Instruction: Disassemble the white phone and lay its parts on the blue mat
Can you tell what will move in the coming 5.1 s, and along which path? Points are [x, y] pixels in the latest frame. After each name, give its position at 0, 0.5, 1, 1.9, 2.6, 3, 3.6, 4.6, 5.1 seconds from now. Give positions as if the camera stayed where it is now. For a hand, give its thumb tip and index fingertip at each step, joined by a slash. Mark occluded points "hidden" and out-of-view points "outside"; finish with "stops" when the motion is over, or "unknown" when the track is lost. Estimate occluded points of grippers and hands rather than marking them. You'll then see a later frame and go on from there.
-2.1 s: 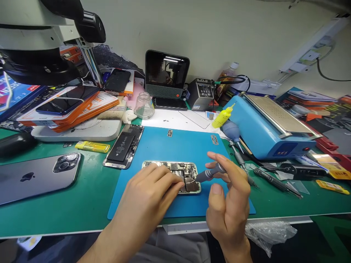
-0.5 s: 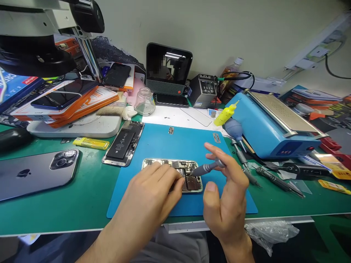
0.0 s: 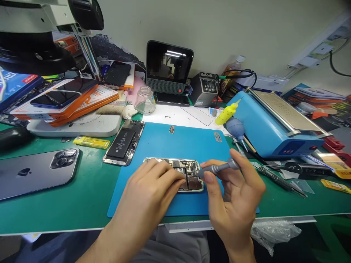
gray precision screwdriver: [217, 169] [227, 167] [222, 167] [216, 169] [221, 166] [218, 177] [228, 172] [227, 176] [233, 175]
left hand: [181, 179]/[183, 181] [183, 181]/[185, 187] [178, 176]/[181, 183] [181, 180]/[183, 184] [183, 180]/[184, 184] [184, 184]/[187, 186] [176, 177]/[184, 183] [176, 179]/[185, 184] [181, 184]/[186, 188]
right hand: [204, 174]/[230, 150] [213, 171]/[242, 149] [209, 172]/[234, 149] [200, 170]/[225, 151] [210, 169]/[236, 146] [209, 180]/[230, 157] [217, 173]/[240, 155] [223, 177]/[230, 154] [220, 175]/[245, 156]

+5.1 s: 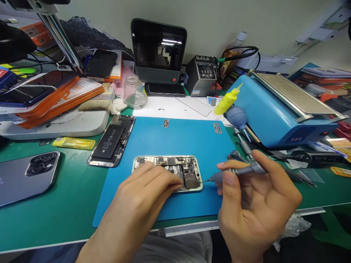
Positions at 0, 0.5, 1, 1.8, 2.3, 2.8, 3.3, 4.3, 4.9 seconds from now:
gray precision screwdriver: [236, 172] [230, 188] [284, 192] [201, 178] [202, 176] [202, 176] [207, 179] [197, 119] [201, 128]
small metal cover plate: [191, 181] [191, 181] [191, 181] hidden hidden hidden [188, 182] [189, 124] [187, 136]
left hand: [176, 184]/[181, 188] [183, 190]/[188, 194] [170, 177]/[180, 182] [133, 174]/[141, 173] [136, 172]/[145, 171] [134, 175]/[142, 173] [135, 175]/[142, 172] [138, 185]/[146, 179] [134, 173]/[135, 171]
right hand: [220, 171]/[250, 148] [211, 188]/[249, 167] [265, 178]/[277, 150] [197, 177]/[190, 172] [191, 175]/[188, 179] [190, 176]/[190, 180] [191, 181]/[195, 185] [190, 125]/[185, 123] [190, 139]/[189, 128]

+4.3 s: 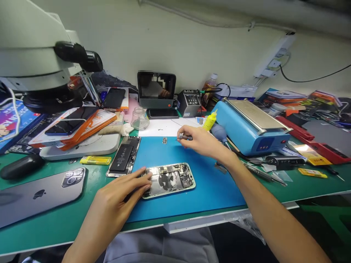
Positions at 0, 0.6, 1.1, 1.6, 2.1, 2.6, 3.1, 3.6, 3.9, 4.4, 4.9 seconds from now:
gray precision screwdriver: [186, 137] [191, 143] [183, 138] [184, 137] [184, 137] [186, 135] [184, 138] [181, 134] [182, 134] [188, 128] [188, 135]
small metal cover plate: [180, 140] [181, 150] [176, 141] [178, 138] [178, 140] [180, 139] [177, 140] [174, 139] stops
left hand: [147, 187]/[152, 184] [144, 178]/[144, 177] [158, 138]/[156, 141] [176, 138]/[174, 131] [177, 139]/[175, 132] [177, 139]/[176, 133] [177, 138]/[175, 132] [162, 138]/[160, 139] [145, 152]/[147, 153] [155, 197]/[155, 168] [146, 199]/[150, 169]
right hand: [181, 141]/[178, 140] [183, 152]/[182, 143] [177, 142]/[178, 138] [177, 141]/[177, 136] [177, 142]/[177, 137] [178, 140]/[178, 135] [176, 141]/[177, 138] [172, 138]/[173, 135] [171, 137]/[173, 137] [178, 129]/[178, 124] [183, 136]/[181, 137]

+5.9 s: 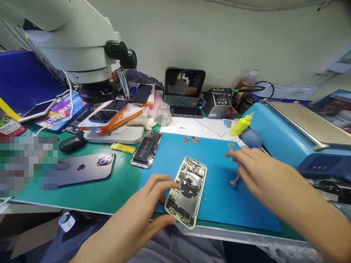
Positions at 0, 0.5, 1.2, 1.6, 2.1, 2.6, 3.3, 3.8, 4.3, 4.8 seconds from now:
opened white phone chassis: [186, 191] [200, 180] [200, 180] [200, 180] [200, 180] [200, 180] [200, 180] [200, 180] [205, 181] [193, 183]
gray precision screwdriver: [236, 180] [244, 189] [250, 172] [303, 181] [262, 169] [273, 187] stops
gray precision screwdriver: hidden hidden hidden [271, 192] [256, 181] [255, 180] [247, 174] [215, 165] [243, 170] [240, 180]
left hand: [166, 212]/[178, 188] [186, 216]/[183, 197] [193, 207]/[180, 199] [191, 203]/[180, 202] [191, 201]/[181, 200] [192, 198]/[181, 197] [179, 182]/[183, 183] [185, 185]/[183, 187] [195, 205]/[191, 210] [158, 180]/[159, 194]
right hand: [237, 162]/[227, 157] [250, 189]/[236, 181] [240, 179]/[261, 159] [301, 175]/[316, 157] [262, 180]/[255, 169] [258, 180]/[254, 179] [235, 175]/[255, 156] [211, 168]/[225, 146] [225, 169]/[220, 158] [207, 195]/[190, 166]

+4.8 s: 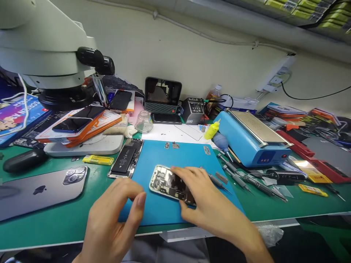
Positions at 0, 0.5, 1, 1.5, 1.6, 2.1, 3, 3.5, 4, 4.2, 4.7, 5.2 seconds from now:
opened white phone chassis: [174, 186] [177, 181] [178, 180] [177, 179] [177, 179] [177, 179] [177, 179] stops
left hand: [139, 189]/[141, 202] [160, 193]/[161, 164] [160, 194]/[158, 163] [161, 193]/[157, 162] [161, 193]/[157, 163] [161, 194]/[156, 164] [160, 190]/[157, 165] [160, 190]/[157, 165] [159, 191]/[157, 165] [160, 191]/[157, 165] stops
right hand: [187, 195]/[171, 170] [169, 179]/[164, 181] [171, 179]/[164, 184] [176, 180]/[164, 186] [175, 183]/[162, 185] [168, 177]/[165, 188] [173, 185]/[162, 190] [172, 184]/[163, 194] [174, 184]/[164, 195] [173, 180]/[167, 189] [169, 179]/[166, 186] [169, 175]/[169, 184]

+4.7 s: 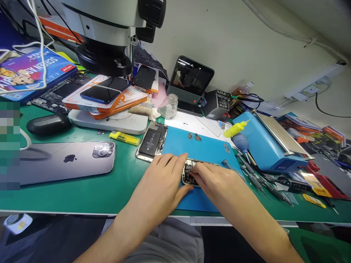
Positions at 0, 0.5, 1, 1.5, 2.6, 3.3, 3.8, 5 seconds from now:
left hand: [188, 183]/[189, 161] [189, 184]/[189, 159] [188, 183]/[189, 159] [188, 183]/[189, 157] [187, 184]/[187, 156] [185, 181]/[188, 156] [186, 183]/[188, 157] [189, 162]/[190, 153]
right hand: [197, 172]/[195, 178] [197, 168]/[198, 177] [193, 170]/[196, 178] [204, 179]/[192, 180] [205, 175]/[197, 182] [205, 180]/[195, 187] [202, 172]/[200, 178] [203, 172]/[199, 171]

